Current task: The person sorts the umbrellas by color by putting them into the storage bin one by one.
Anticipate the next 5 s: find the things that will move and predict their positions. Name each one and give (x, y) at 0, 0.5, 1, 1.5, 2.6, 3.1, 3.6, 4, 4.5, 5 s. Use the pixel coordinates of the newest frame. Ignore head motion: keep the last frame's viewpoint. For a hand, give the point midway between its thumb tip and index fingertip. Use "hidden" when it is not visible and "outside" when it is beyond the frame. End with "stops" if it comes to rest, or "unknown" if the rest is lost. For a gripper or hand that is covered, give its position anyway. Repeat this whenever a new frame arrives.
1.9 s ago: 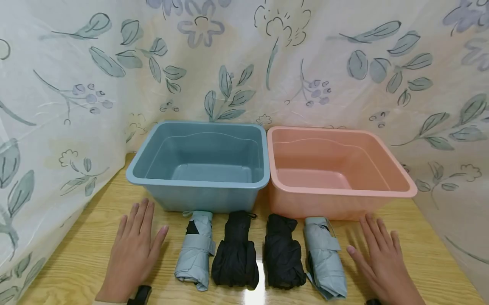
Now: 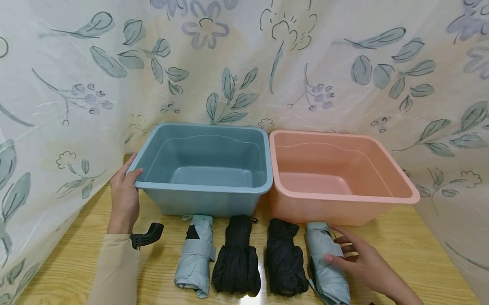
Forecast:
light blue folded umbrella: (327, 263) (327, 262) (325, 262) (325, 263) (331, 260) (328, 248) (266, 183) (222, 153) (182, 148) (169, 154)
right hand: (330, 240) (320, 248) (316, 249) (317, 248) (322, 250) (322, 239) (256, 170) (210, 140) (172, 136) (160, 144)

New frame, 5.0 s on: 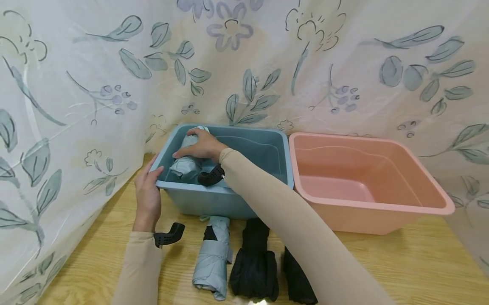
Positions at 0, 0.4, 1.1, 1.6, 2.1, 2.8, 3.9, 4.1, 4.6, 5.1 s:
light blue folded umbrella: (189, 154) (185, 160) (189, 167) (187, 174) (192, 174) stops
right hand: (180, 144) (179, 150) (181, 160) (180, 168) (180, 164) (179, 157) (224, 184) (245, 200) (293, 230) (305, 246)

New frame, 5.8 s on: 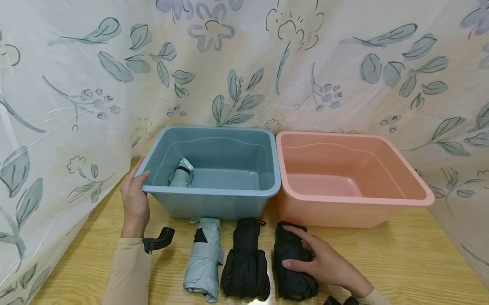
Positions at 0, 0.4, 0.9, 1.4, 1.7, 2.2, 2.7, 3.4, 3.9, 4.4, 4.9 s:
black folded umbrella: (293, 261) (291, 262) (287, 263) (288, 262) (291, 259) (308, 243) (326, 191) (310, 155) (303, 164) (301, 170) (299, 174)
right hand: (285, 244) (279, 246) (274, 249) (277, 246) (282, 245) (300, 229) (317, 172) (301, 140) (292, 152) (288, 159) (286, 165)

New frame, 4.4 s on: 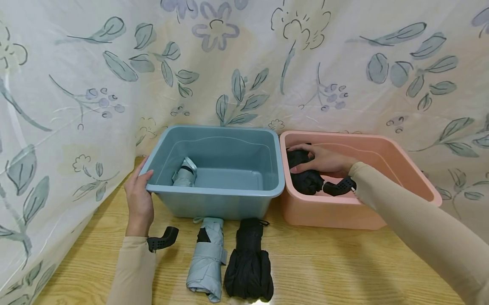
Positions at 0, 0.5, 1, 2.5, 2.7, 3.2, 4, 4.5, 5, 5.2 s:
black folded umbrella: (305, 171) (303, 176) (301, 177) (297, 180) stops
right hand: (292, 161) (290, 166) (290, 167) (291, 165) (291, 162) (300, 152) (305, 186) (282, 227) (254, 237) (248, 241)

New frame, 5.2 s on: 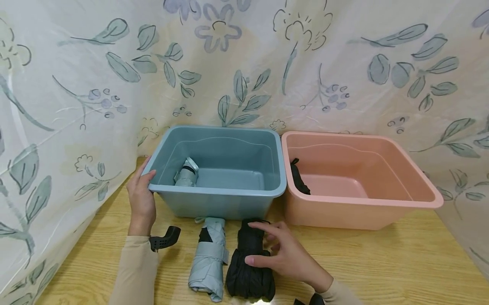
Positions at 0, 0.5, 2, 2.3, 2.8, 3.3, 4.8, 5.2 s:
black folded umbrella: (250, 260) (250, 260) (244, 263) (244, 264) (252, 262) (287, 239) (320, 170) (319, 176)
right hand: (250, 241) (240, 246) (231, 258) (230, 264) (241, 261) (276, 232) (309, 163) (306, 175)

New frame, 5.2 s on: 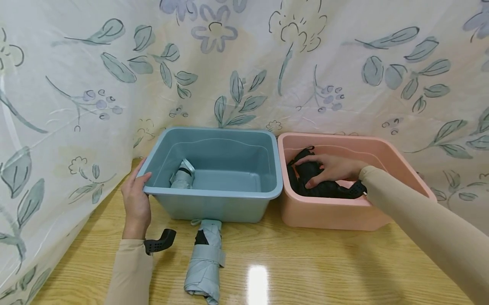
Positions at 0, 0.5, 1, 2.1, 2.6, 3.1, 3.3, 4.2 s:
right hand: (303, 176) (302, 180) (302, 179) (300, 166) (306, 160) (298, 177) (288, 194) (222, 236)

